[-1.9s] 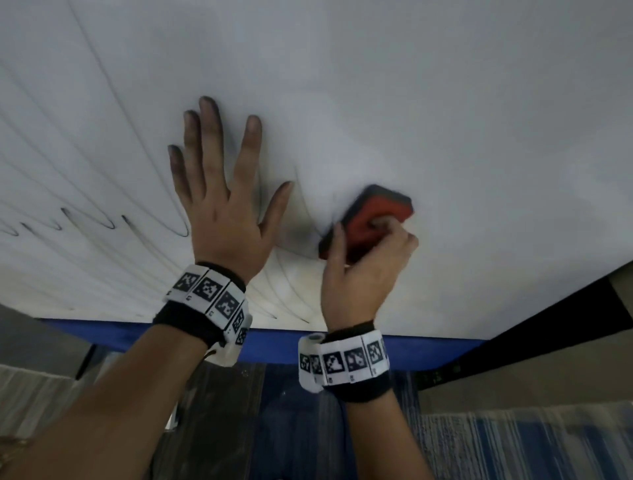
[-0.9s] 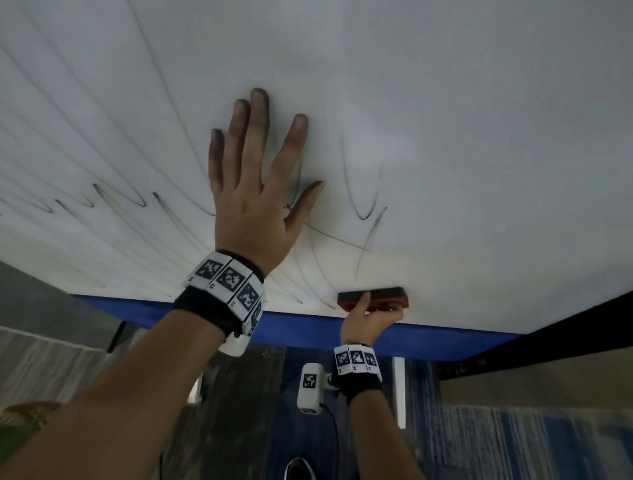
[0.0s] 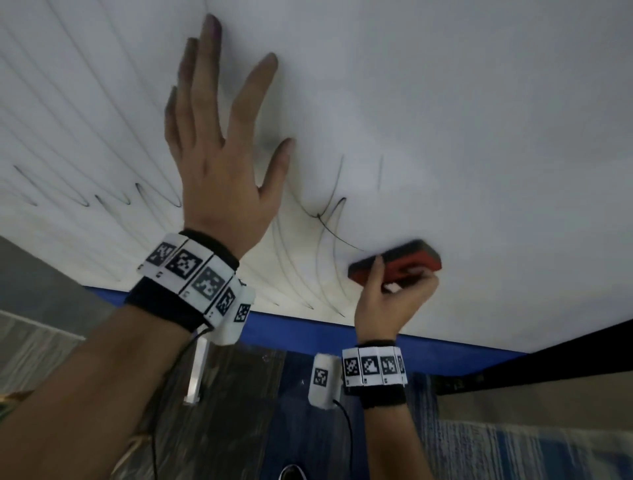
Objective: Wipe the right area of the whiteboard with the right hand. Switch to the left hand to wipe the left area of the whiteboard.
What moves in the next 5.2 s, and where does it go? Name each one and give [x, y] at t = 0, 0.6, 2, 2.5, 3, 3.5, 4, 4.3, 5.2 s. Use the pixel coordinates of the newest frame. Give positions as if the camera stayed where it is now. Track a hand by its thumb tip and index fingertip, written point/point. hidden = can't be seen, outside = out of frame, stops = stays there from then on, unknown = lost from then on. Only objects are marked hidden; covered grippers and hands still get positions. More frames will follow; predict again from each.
red whiteboard eraser: [396, 263] [357, 264] outside hidden hidden hidden hidden hidden hidden
left hand: [289, 134]/[258, 69] [289, 147]/[258, 94] unknown
right hand: [377, 260]/[404, 268] [337, 260]/[360, 266] outside unknown

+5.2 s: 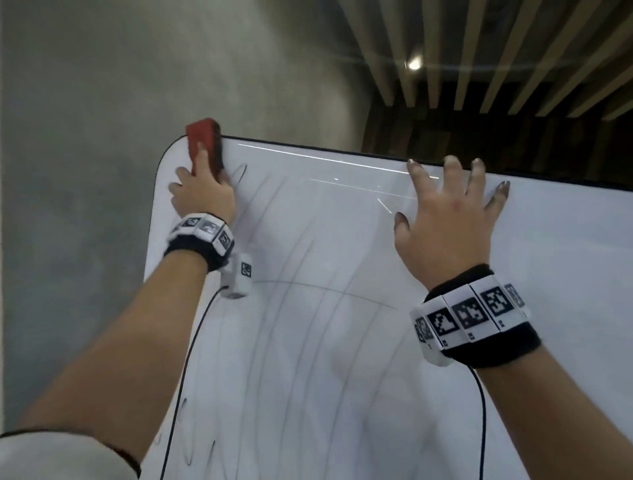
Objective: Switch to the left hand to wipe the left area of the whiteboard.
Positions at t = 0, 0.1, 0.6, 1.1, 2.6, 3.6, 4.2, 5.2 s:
red whiteboard eraser: [205, 148] [195, 151] [163, 191] [159, 209] [257, 236] [348, 300] [381, 326] outside
left hand: [221, 173]/[198, 147] [214, 176]/[191, 154] [177, 209]/[155, 191] [174, 228]/[152, 209] [255, 267]/[246, 231] [336, 332]/[344, 294] [371, 359]/[376, 316] outside
right hand: [401, 215]/[419, 163] [398, 214]/[418, 162] [381, 217]/[408, 158] [358, 223]/[385, 163] [379, 247]/[397, 195] [429, 275]/[457, 223] [470, 314]/[482, 258] [507, 389]/[516, 330]

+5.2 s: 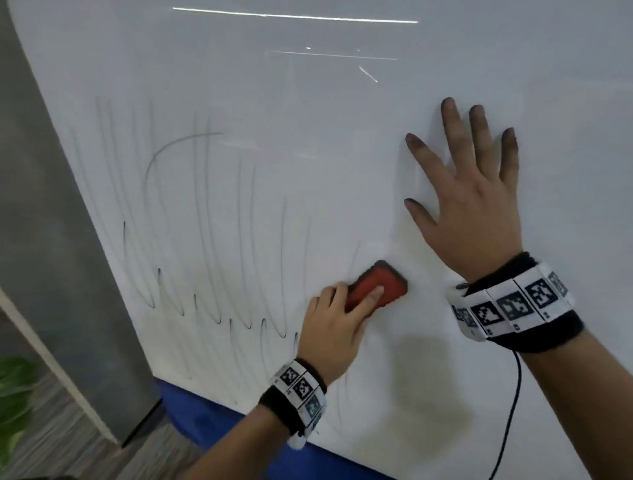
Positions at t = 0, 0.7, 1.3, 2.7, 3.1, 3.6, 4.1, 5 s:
red whiteboard eraser: [374, 289] [281, 181] [164, 130] [119, 191] [131, 161] [152, 161] [167, 177] [306, 236]
left hand: [369, 318]/[380, 287] [294, 214]/[279, 166] [174, 161]/[148, 116] [137, 204]/[98, 182] [155, 179]/[116, 149] [178, 175]/[139, 148] [192, 189]/[156, 169] [306, 264]/[302, 229]
right hand: [416, 195]/[424, 133] [358, 184]/[362, 127] [248, 151]/[243, 101] [245, 162]/[240, 114] [249, 170]/[239, 125] [307, 154]/[310, 97] [346, 169]/[363, 106] [381, 220]/[380, 173]

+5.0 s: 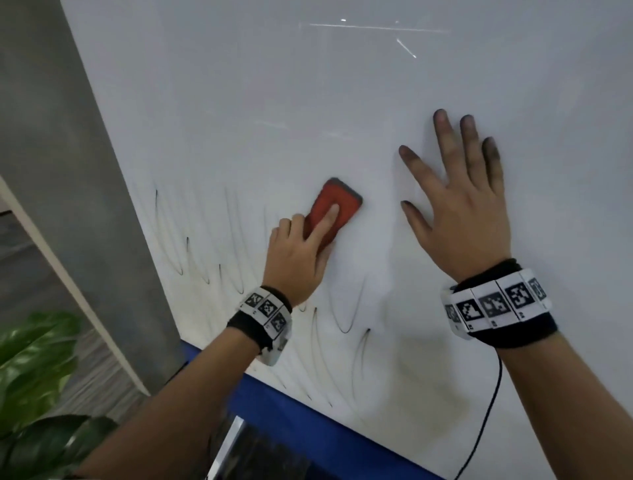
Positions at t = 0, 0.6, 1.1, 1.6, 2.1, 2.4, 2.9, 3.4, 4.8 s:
red whiteboard eraser: [331, 211] [358, 280] [367, 320] [360, 345] [371, 348] [354, 407] [336, 295] [337, 390] [290, 252]
left hand: [330, 240]/[328, 203] [368, 300]/[352, 268] [394, 335]/[358, 308] [381, 349]/[343, 335] [390, 358]/[354, 345] [360, 400]/[340, 408] [359, 306]/[320, 289] [351, 395]/[321, 393] [312, 266]/[278, 243]
right hand: [412, 195]/[415, 144] [435, 231]/[436, 186] [453, 265]/[457, 222] [454, 270]/[456, 227] [441, 281]/[456, 242] [443, 299]/[452, 258] [430, 305]/[439, 265] [444, 316]/[447, 276] [382, 256]/[382, 212]

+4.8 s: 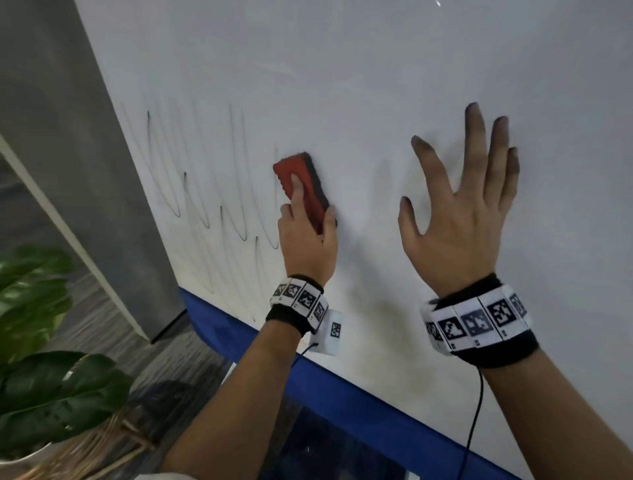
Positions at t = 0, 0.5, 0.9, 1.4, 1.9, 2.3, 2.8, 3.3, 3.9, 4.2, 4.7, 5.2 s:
red whiteboard eraser: [305, 191] [276, 149] [275, 117] [139, 87] [122, 153] [140, 132] [159, 201] [160, 140] [189, 153] [169, 205] [195, 146] [243, 178]
left hand: [327, 209]/[291, 180] [299, 167]/[261, 131] [279, 147]/[266, 100] [165, 104]/[123, 74] [136, 159]/[106, 153] [159, 149]/[126, 125] [174, 208]/[146, 196] [175, 153]/[141, 131] [208, 167]/[173, 141] [177, 205]/[149, 204] [214, 159]/[176, 135] [264, 194]/[232, 168]
right hand: [417, 195]/[426, 139] [388, 187]/[412, 116] [339, 158]/[349, 81] [287, 138]/[272, 67] [259, 138]/[246, 70] [257, 139]/[246, 71] [256, 143]/[244, 76] [258, 144]/[247, 83] [258, 149]/[247, 87] [266, 154]/[250, 97] [280, 162]/[264, 115] [313, 147]/[312, 90]

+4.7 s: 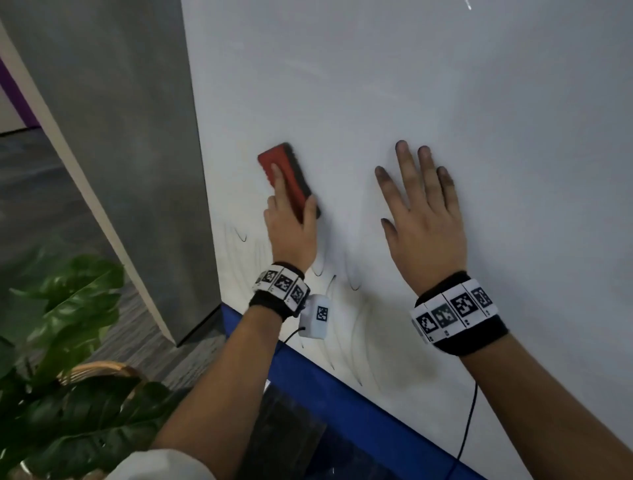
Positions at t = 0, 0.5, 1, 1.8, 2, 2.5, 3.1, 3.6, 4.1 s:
red whiteboard eraser: [289, 182] [340, 222] [351, 246] [384, 353] [378, 317] [386, 403] [366, 393] [350, 346] [341, 324]
left hand: [308, 197]/[270, 169] [362, 242]/[328, 210] [369, 258]/[329, 232] [402, 352]/[367, 346] [394, 325]/[358, 315] [394, 394]/[371, 395] [366, 381]/[351, 387] [364, 352]/[333, 346] [353, 333]/[321, 322]
right hand: [393, 214]/[388, 165] [445, 207]/[466, 151] [454, 238]/[461, 184] [492, 315]/[496, 273] [497, 318]/[497, 278] [487, 343]/[482, 307] [472, 350]/[475, 319] [472, 353]/[474, 320] [460, 353]/[467, 321]

